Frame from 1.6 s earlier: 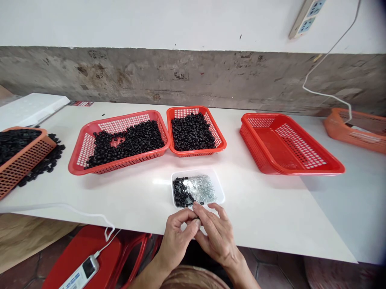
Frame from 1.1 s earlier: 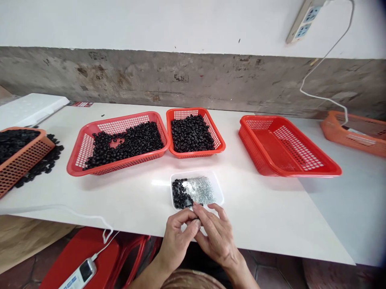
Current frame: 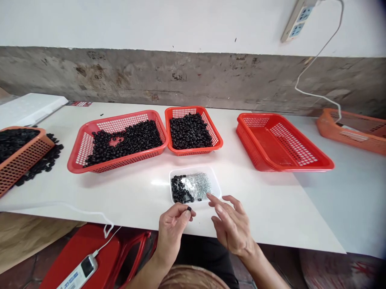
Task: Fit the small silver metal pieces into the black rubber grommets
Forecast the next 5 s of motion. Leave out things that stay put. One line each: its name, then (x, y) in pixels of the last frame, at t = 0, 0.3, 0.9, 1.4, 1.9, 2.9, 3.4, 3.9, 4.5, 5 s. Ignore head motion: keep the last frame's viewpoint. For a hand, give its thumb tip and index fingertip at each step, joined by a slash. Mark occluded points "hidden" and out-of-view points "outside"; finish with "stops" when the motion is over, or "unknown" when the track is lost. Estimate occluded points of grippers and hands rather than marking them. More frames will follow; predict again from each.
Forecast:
black rubber grommet: (189, 209) (188, 208) (191, 210) (194, 194) (203, 168) (200, 166) (200, 169) stops
left hand: (189, 210)/(194, 216) (188, 209)/(193, 215) (191, 212)/(195, 219) (192, 193)/(197, 202) (204, 166)/(208, 170) (200, 166)/(205, 168) (200, 167)/(203, 170) (200, 169)/(200, 173) (200, 166)/(205, 176) (203, 173)/(204, 172)
right hand: (216, 214)/(216, 207) (213, 212)/(219, 206) (214, 221)/(208, 215) (193, 202)/(190, 188) (202, 169)/(199, 160) (198, 170)/(196, 160) (198, 173)/(197, 161) (196, 173)/(196, 162) (197, 174)/(198, 160) (198, 174)/(195, 162)

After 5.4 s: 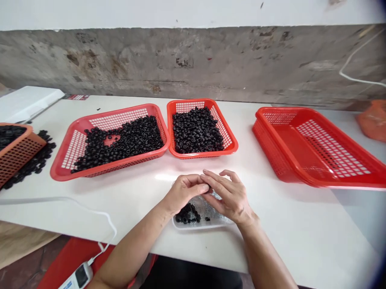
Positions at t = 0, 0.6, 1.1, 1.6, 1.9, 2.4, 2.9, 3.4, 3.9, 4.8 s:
black rubber grommet: (209, 188) (206, 183) (208, 183) (211, 185) (210, 186) (209, 188) (208, 183) stops
left hand: (211, 186)/(212, 190) (208, 185)/(209, 188) (209, 186)/(211, 187) (206, 181)/(212, 188) (209, 181)/(209, 199) (211, 186)/(215, 189) (211, 183)/(212, 188) (209, 179)/(211, 183) (210, 181)/(215, 182) (210, 181)/(212, 180)
right hand: (204, 191)/(202, 175) (206, 185)/(201, 171) (206, 186)/(204, 169) (207, 188)/(206, 171) (205, 189)/(205, 171) (205, 189)/(203, 172) (212, 183)/(203, 179) (207, 187)/(203, 173) (207, 187)/(206, 171) (210, 184)/(204, 174)

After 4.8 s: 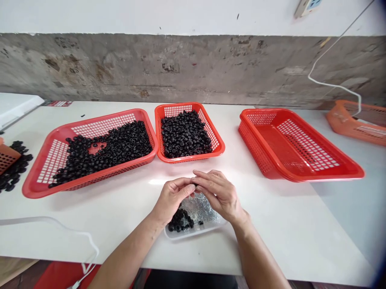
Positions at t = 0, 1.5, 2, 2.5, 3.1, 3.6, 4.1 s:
black rubber grommet: (195, 185) (195, 188) (195, 191) (197, 191) (199, 194) (201, 198) (190, 183)
left hand: (198, 186)/(200, 184) (198, 190)/(205, 190) (196, 192)/(199, 195) (200, 193)/(202, 197) (204, 196)/(204, 198) (204, 197)/(207, 198) (193, 187)/(196, 183)
right hand: (198, 188)/(192, 179) (195, 192)/(191, 186) (191, 198)/(187, 181) (192, 198)/(189, 181) (196, 199)/(191, 182) (197, 203)/(190, 187) (200, 184)/(195, 181)

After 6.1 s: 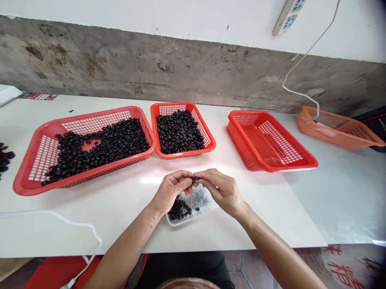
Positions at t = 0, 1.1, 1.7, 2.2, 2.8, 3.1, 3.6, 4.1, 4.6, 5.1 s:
black rubber grommet: (194, 180) (191, 177) (186, 178) (195, 182) (197, 185) stops
left hand: (194, 179)/(195, 177) (194, 177)/(196, 176) (190, 178)/(189, 179) (196, 182)/(198, 187) (199, 184)/(197, 191) (197, 182)/(199, 189) (200, 183)/(199, 188) (196, 182)/(199, 194) (200, 192)/(201, 188) (203, 188)/(204, 195)
right hand: (202, 180)/(192, 174) (192, 182)/(188, 171) (184, 182)/(182, 170) (191, 185)/(189, 174) (192, 189)/(190, 179) (192, 190)/(190, 176) (192, 189)/(190, 179) (191, 192)/(190, 180) (191, 195)/(188, 182) (195, 191)/(191, 177)

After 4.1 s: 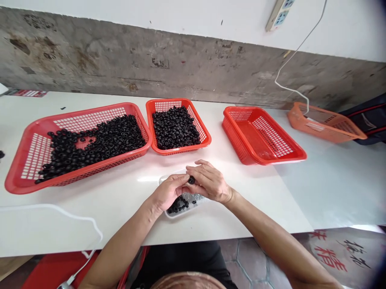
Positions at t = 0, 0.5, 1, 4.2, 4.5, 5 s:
left hand: (192, 175)/(195, 187) (196, 185)/(197, 181) (199, 180)/(200, 187) unknown
right hand: (188, 185)/(186, 173) (188, 188)/(185, 175) (191, 184)/(187, 171) (229, 195)/(225, 190) stops

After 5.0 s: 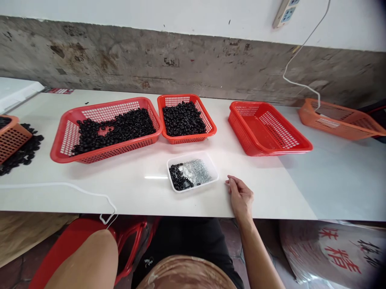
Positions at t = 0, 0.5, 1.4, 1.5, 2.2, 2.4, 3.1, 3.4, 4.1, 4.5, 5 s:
right hand: (231, 179)/(228, 177) (230, 180)/(227, 177) (227, 178)/(224, 177) (226, 178)/(223, 176) (230, 177)/(223, 177) (230, 177)/(223, 175) (228, 176)/(223, 175) (226, 162)/(224, 161) (207, 161)/(205, 161) (204, 169)/(202, 170) (182, 180)/(183, 184)

